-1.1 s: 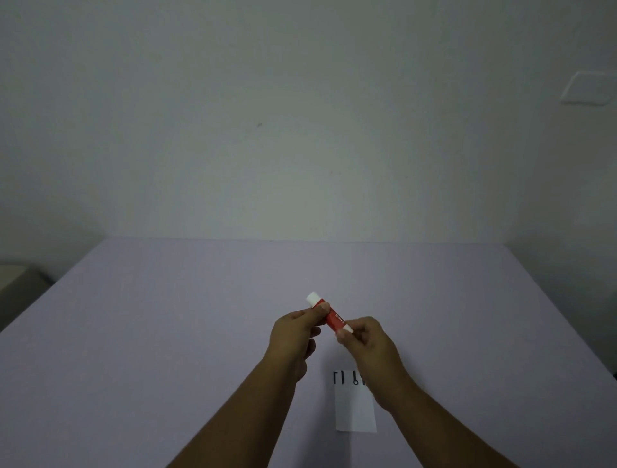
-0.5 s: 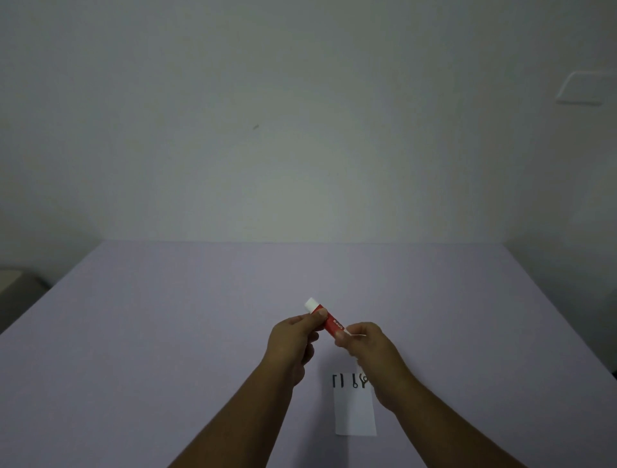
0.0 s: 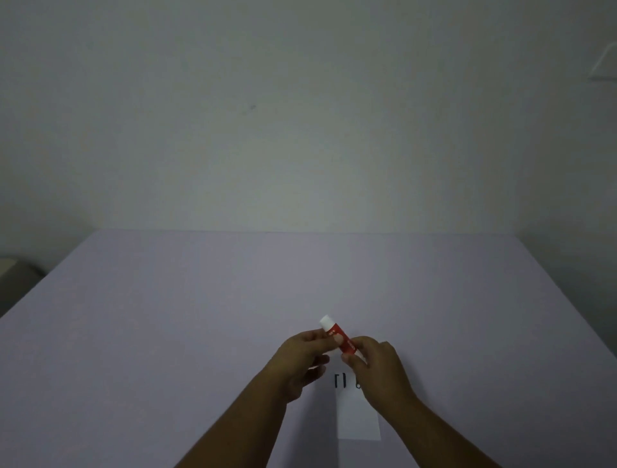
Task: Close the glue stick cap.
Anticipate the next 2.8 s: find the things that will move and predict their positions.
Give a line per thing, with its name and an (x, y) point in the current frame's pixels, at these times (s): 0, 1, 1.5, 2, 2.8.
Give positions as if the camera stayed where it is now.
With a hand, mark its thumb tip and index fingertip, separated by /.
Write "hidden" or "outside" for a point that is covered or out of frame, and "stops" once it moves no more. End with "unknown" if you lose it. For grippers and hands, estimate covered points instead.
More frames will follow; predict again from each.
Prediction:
white glue stick cap: hidden (312, 322) (320, 330) (329, 309) (336, 316)
left hand: (339, 338)/(333, 335) (310, 320)/(313, 319) (316, 326)/(319, 323) (334, 313)/(332, 303) (341, 322)/(339, 313)
right hand: (343, 348)/(344, 341) (343, 351)/(342, 346) (342, 354)/(345, 343) (333, 340)/(333, 331) (334, 336)/(333, 334)

